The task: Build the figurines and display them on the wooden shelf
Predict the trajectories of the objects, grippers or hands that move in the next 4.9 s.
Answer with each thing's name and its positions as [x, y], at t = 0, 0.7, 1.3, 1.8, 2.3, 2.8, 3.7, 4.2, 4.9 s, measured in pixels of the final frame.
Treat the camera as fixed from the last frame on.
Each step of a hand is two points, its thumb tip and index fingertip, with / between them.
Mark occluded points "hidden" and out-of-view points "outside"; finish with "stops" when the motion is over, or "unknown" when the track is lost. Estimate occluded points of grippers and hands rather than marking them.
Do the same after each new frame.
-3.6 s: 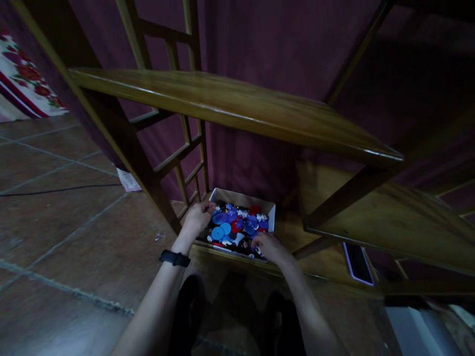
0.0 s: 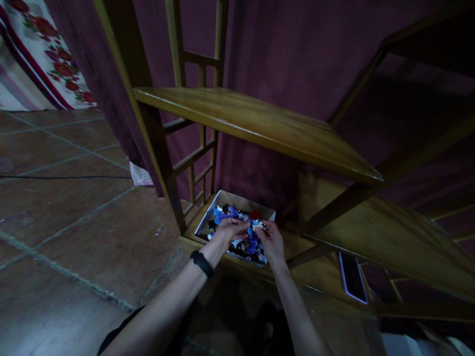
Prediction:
round blue figurine base: [250, 230] [253, 226] [252, 231] [254, 232] [255, 229] [257, 230] [257, 225] [258, 230] [260, 219]
left hand: [253, 224]/[249, 226] [257, 225]/[253, 225] [251, 228]/[249, 226] [253, 227]/[249, 224] [251, 227]/[249, 221] [258, 233]/[253, 225] [260, 232]/[258, 225] [256, 225]/[255, 222] [259, 225]/[257, 210]
right hand: [258, 228]/[260, 224] [260, 227]/[263, 224] [258, 231]/[260, 225] [258, 230]/[259, 222] [258, 232]/[257, 221] [257, 233]/[257, 225] [261, 232]/[260, 224] [268, 227]/[262, 223] [271, 227]/[267, 219]

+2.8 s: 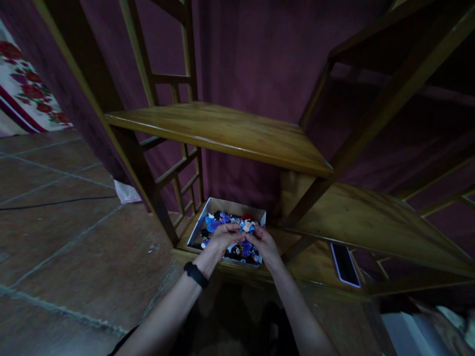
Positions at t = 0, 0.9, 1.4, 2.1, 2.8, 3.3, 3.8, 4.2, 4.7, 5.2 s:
small white and blue cartoon figurine: [248, 226] [252, 229] [247, 224] [254, 226] [251, 231] [247, 227] [251, 230] [264, 260] [284, 332] [295, 355]
round blue figurine base: [247, 232] [246, 228] [247, 232] [248, 221] [248, 224] [246, 235] [250, 238] [263, 269] [284, 347] hidden
left hand: [248, 235]/[243, 228] [249, 234]/[248, 228] [245, 228]/[244, 225] [247, 227]/[245, 213] [246, 224]/[246, 220] [244, 228]/[244, 225] [246, 236]/[245, 230] [257, 264]/[256, 259] [285, 351]/[283, 326] outside/[292, 341]
right hand: [247, 235]/[247, 227] [250, 234]/[249, 226] [256, 228]/[252, 225] [259, 227]/[255, 220] [260, 228]/[258, 224] [256, 228]/[254, 227] [259, 231]/[256, 231] [273, 265]/[270, 262] [295, 345]/[291, 333] outside/[289, 344]

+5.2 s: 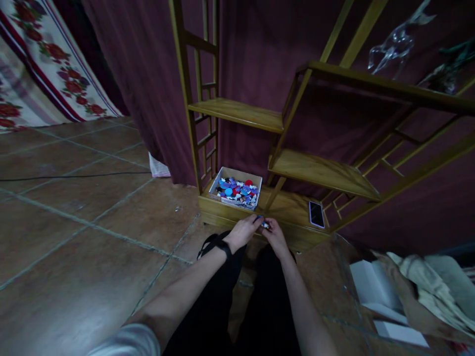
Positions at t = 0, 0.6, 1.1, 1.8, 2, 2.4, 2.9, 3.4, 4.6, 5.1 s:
small white and blue cartoon figurine: [266, 224] [266, 227] [262, 224] [257, 214] [258, 215] [258, 215] [258, 214] [263, 212] [258, 216] [258, 214]
round blue figurine base: hidden hidden [255, 223] [256, 221] [257, 221] [257, 221] [257, 220] [259, 217] [258, 212] [255, 219]
left hand: [255, 229]/[265, 220] [254, 230]/[265, 223] [254, 227]/[262, 222] [256, 217]/[256, 216] [257, 218]/[257, 217] [257, 218]/[257, 217] [255, 217]/[256, 216] [254, 214]/[256, 213] [253, 211]/[257, 213] [253, 210]/[257, 215]
right hand: [261, 229]/[264, 222] [260, 230]/[263, 223] [259, 225]/[260, 223] [262, 218]/[260, 217] [263, 218]/[261, 218] [263, 218]/[261, 219] [264, 218]/[261, 216] [267, 217]/[265, 217] [262, 219]/[262, 216] [262, 218]/[261, 218]

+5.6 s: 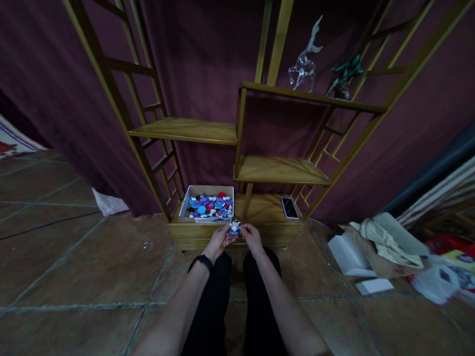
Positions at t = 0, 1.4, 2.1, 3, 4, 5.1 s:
small white and blue cartoon figurine: [235, 226] [238, 228] [230, 225] [239, 227] [244, 236] [240, 232]
left hand: [230, 224]/[234, 228] [238, 231]/[239, 231] [230, 229]/[230, 227] [240, 230]/[241, 228] [237, 242]/[243, 232] [240, 233]/[243, 235]
right hand: [241, 228]/[239, 229] [242, 231]/[242, 233] [236, 231]/[233, 227] [245, 229]/[242, 230] [249, 239]/[242, 235] [246, 234]/[244, 235]

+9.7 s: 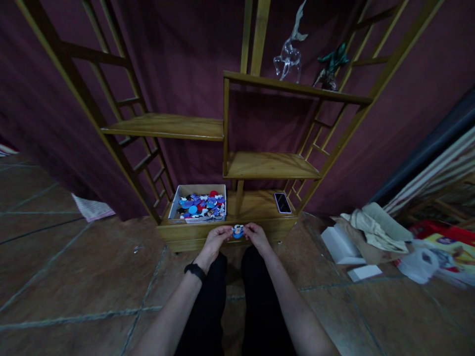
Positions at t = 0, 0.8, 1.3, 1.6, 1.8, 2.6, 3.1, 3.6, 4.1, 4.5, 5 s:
small white and blue cartoon figurine: [238, 229] [237, 227] [240, 227] [242, 227] [241, 211] [235, 156] stops
round blue figurine base: [237, 235] [236, 233] [237, 233] [238, 232] [237, 216] [233, 161] stops
left hand: [234, 232]/[234, 230] [234, 232]/[233, 226] [236, 232]/[235, 227] [235, 229]/[235, 225] [233, 228]/[234, 226] [229, 227]/[231, 229] [227, 228]/[229, 230] [213, 225]/[215, 225] [173, 195]/[171, 191] [165, 199]/[161, 195] [161, 194]/[157, 190]

